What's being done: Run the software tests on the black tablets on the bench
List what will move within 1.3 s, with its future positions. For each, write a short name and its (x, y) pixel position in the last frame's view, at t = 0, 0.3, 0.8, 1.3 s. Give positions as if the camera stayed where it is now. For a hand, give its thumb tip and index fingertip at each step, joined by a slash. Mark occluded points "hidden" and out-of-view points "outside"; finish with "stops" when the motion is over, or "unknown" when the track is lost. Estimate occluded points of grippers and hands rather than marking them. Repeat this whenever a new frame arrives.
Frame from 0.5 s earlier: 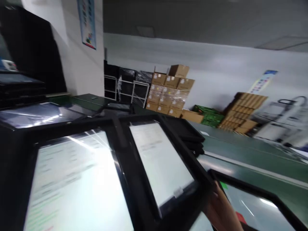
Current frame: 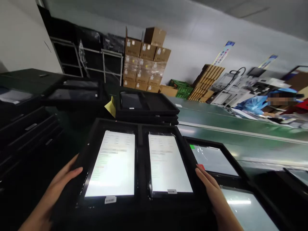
right hand: (196, 167)/(191, 163) (191, 175)/(186, 169) (179, 182)/(170, 176) (185, 180)/(175, 174)

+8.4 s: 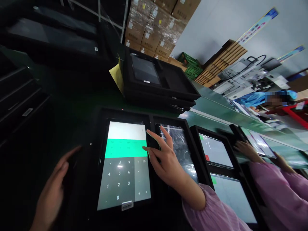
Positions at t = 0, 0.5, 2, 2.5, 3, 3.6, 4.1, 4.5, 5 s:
left hand: (67, 158)/(79, 150) (88, 174)/(105, 173) (69, 157)/(81, 145) (108, 126)/(90, 109) (109, 124)/(82, 104) (109, 126)/(92, 108) (114, 136)/(87, 109) (117, 124)/(94, 98) (115, 124)/(96, 99)
right hand: (150, 151)/(141, 151) (141, 164)/(131, 163) (182, 139)/(173, 135) (186, 144)/(177, 138) (187, 144)/(176, 141) (183, 149)/(174, 154) (185, 149)/(175, 149) (173, 150)/(166, 145) (184, 145)/(175, 143)

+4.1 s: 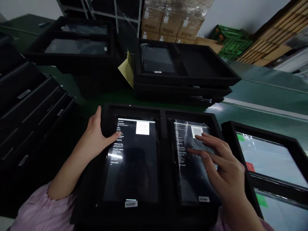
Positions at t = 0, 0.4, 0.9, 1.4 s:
left hand: (121, 131)/(97, 106) (123, 120)/(102, 95) (121, 120)/(105, 97) (121, 120)/(106, 96)
right hand: (202, 151)/(189, 150) (186, 150)/(178, 144) (202, 146)/(189, 142) (197, 140)/(189, 131)

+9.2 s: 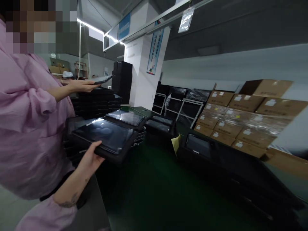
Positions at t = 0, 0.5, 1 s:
black foam tray with two unlit tablets: (113, 128) (152, 160) (184, 221)

